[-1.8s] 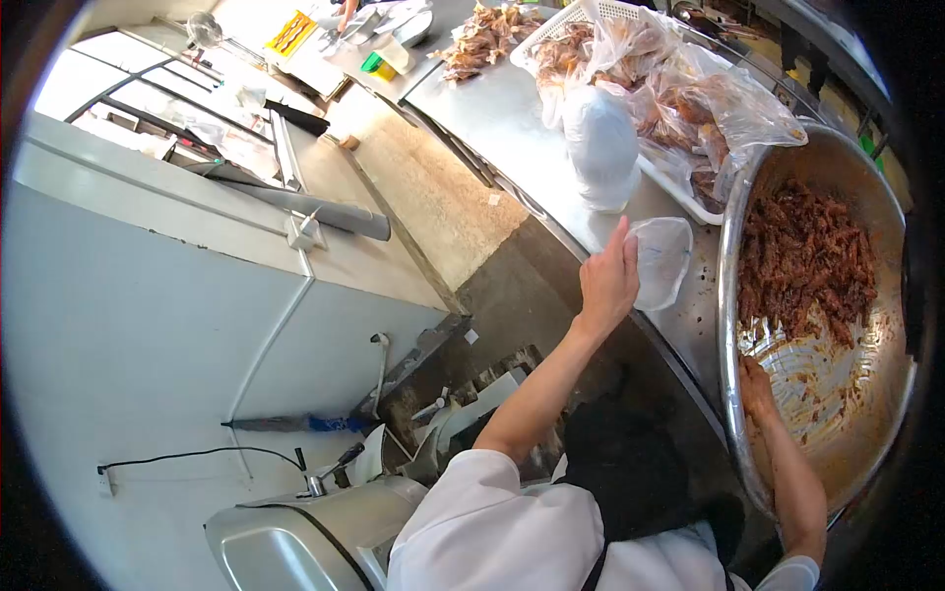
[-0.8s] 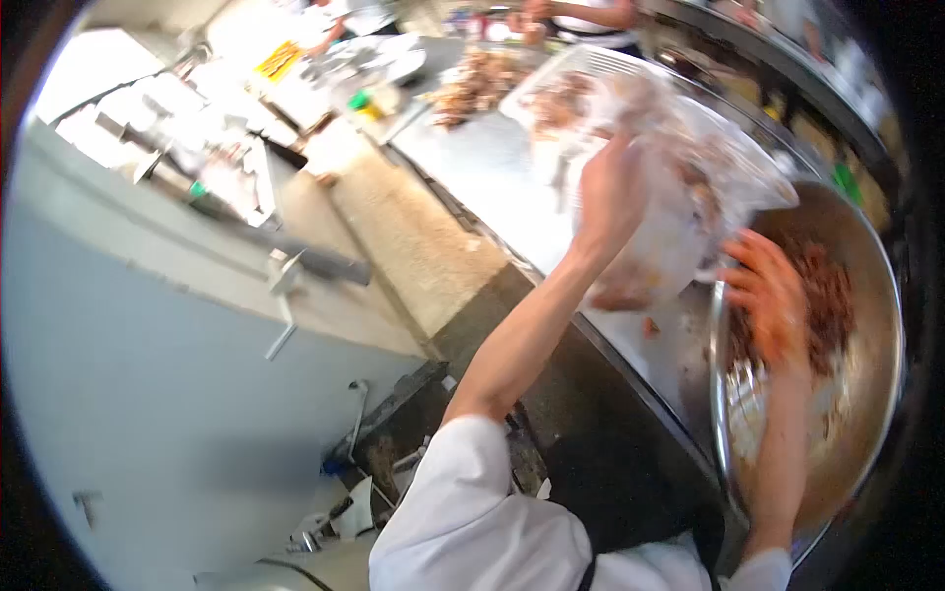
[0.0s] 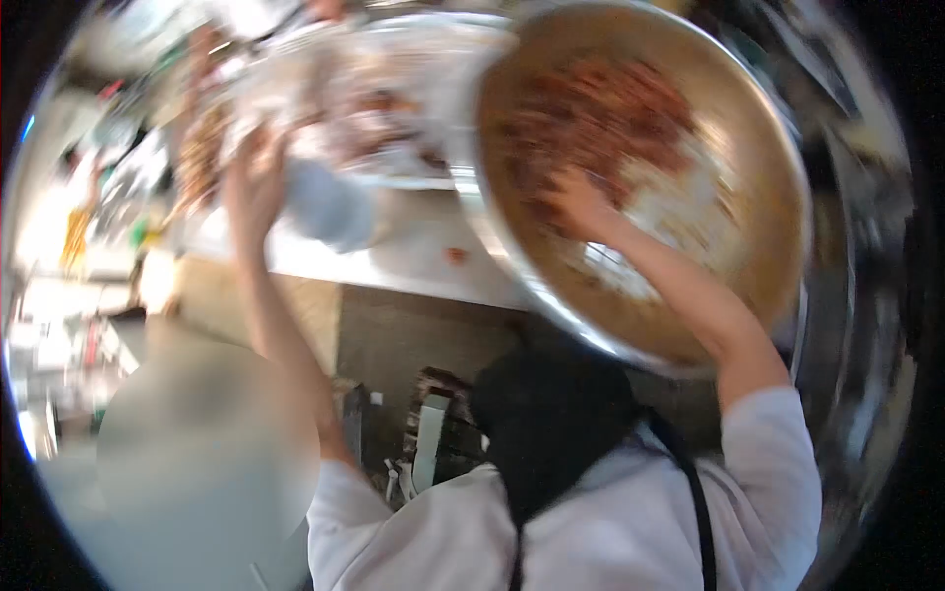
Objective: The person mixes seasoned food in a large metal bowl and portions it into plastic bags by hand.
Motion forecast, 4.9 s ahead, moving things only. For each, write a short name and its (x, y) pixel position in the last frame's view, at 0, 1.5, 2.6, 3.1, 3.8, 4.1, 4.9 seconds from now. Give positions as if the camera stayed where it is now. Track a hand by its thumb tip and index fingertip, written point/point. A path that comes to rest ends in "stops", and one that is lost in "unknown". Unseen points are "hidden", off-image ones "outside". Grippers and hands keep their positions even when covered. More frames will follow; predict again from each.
clear plastic bag: hidden (469, 274) (411, 272) (276, 101) hidden hidden hidden
clear plastic bag: hidden hidden hidden hidden hidden (214, 208) (449, 263)
handful of seasoned meat: hidden (618, 258) (450, 276) (316, 139) hidden hidden hidden
handful of seasoned meat: hidden hidden hidden hidden (658, 237) (657, 242) (524, 220)
left hand: (285, 148)/(268, 132) (455, 273)/(445, 261) (389, 284)/(380, 267) (192, 85)/(194, 66) (292, 175)/(278, 154) (152, 204)/(135, 194) (431, 231)/(403, 217)
right hand: (563, 215)/(550, 194) (621, 242)/(613, 223) (414, 241)/(427, 264) (605, 109)/(598, 105) (661, 198)/(671, 198) (685, 225)/(684, 222) (536, 211)/(555, 203)

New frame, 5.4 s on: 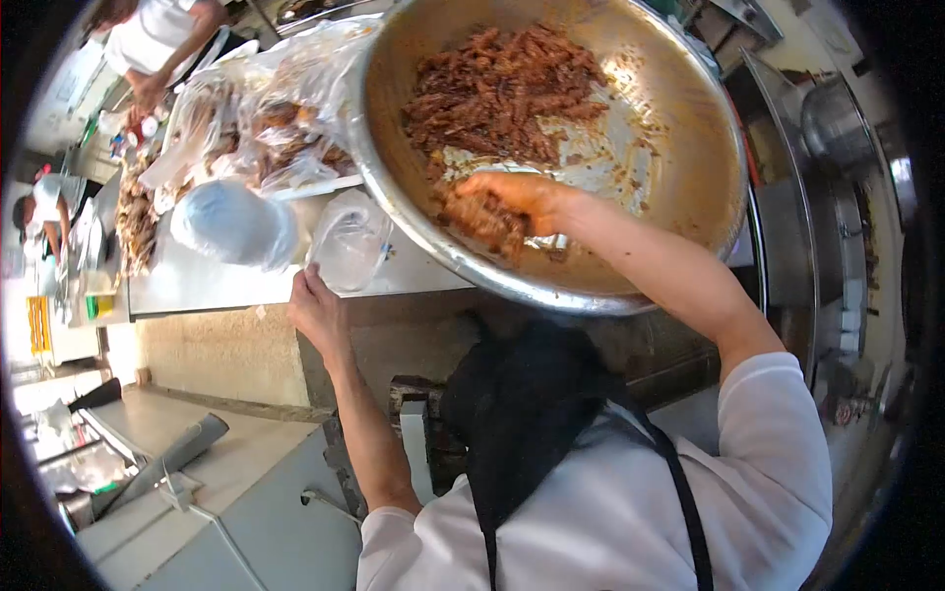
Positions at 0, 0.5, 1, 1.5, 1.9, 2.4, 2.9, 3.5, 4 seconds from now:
clear plastic bag: (350, 241) (318, 239) (304, 251) (201, 115) (221, 107) stops
handful of seasoned meat: (481, 220) (366, 254) (327, 268) (260, 174) (222, 110) stops
left hand: (311, 268)/(315, 271) (272, 272)/(286, 275) (217, 199)/(235, 199) (155, 144)/(160, 145) (175, 203)/(183, 194) (194, 282)/(205, 271) (274, 278)/(284, 266) (335, 269)/(341, 263) (399, 222)/(393, 206)
right hand: (461, 190)/(461, 213) (316, 233)/(313, 261) (338, 135)/(339, 138) (578, 206)/(591, 160) (534, 206)/(528, 195) (608, 137)/(602, 117) (495, 247)/(494, 243) (745, 90)/(737, 98) (670, 46)/(662, 43)

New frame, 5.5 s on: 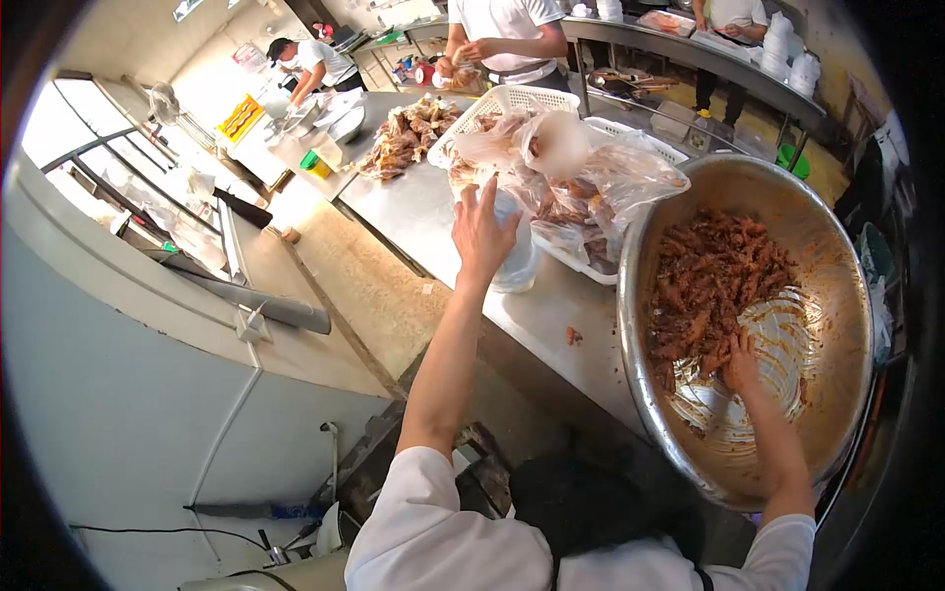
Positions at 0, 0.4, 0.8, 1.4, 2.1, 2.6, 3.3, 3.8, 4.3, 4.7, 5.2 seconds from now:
clear plastic bag: hidden (498, 204) (548, 341) (576, 347) (556, 361) (564, 334) (483, 96) (521, 167) (524, 131) (563, 142) (563, 142)
handful of seasoned meat: hidden hidden hidden hidden (687, 426) (615, 368) (515, 112) (510, 205) hidden hidden hidden
left hand: (512, 209)/(492, 180) (484, 177)/(477, 178) (527, 247)/(530, 256) (574, 359)/(579, 336) (545, 348)/(541, 335) (537, 324)/(537, 316) (436, 49)/(440, 44) (504, 116)/(516, 110) (601, 114)/(601, 110) (557, 157)/(546, 139) (386, 157)/(377, 151)
right hand: (728, 364)/(735, 333) (726, 374)/(738, 344) (706, 418)/(711, 406) (731, 384)/(730, 379) (675, 422)/(687, 405) (605, 335)/(599, 350) (734, 322)/(733, 320) (709, 356)/(713, 348) (718, 363)/(723, 354) (719, 369)/(716, 355) (713, 380)/(711, 371)

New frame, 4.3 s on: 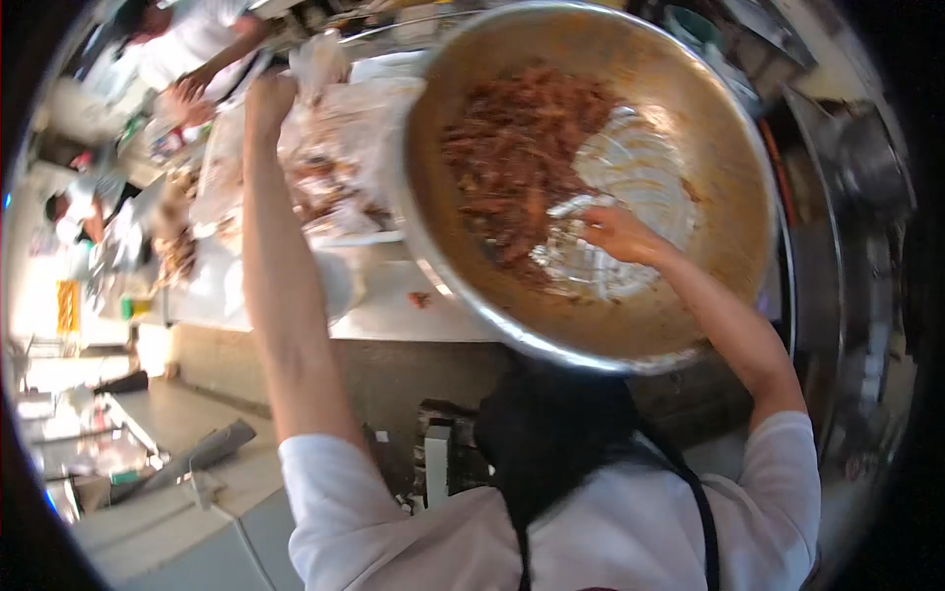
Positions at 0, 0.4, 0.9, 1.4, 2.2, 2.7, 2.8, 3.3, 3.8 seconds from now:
clear plastic bag: (229, 163) (273, 140) (273, 140) (273, 140) hidden hidden hidden hidden hidden
clear plastic bag: hidden hidden (186, 285) (420, 322) (410, 320) (339, 312) (345, 293) (347, 127) (323, 139)
handful of seasoned meat: hidden hidden hidden (592, 188) (552, 319) (350, 305) (361, 323) (342, 151) (329, 155)
left hand: (294, 81)/(295, 75) (244, 183)/(228, 170) (123, 324)/(118, 319) (373, 269)/(359, 271) (376, 331)/(375, 326) (301, 322)/(303, 301) (286, 256)/(293, 238) (337, 105)/(333, 107) (332, 167)/(333, 163)
right hand: (582, 236)/(582, 221) (590, 232)/(577, 221) (591, 246)/(582, 239) (598, 205)/(600, 192) (519, 299)/(518, 305) (339, 276)/(343, 284) (361, 234)/(359, 242) (565, 219)/(561, 210) (561, 254)/(554, 246)

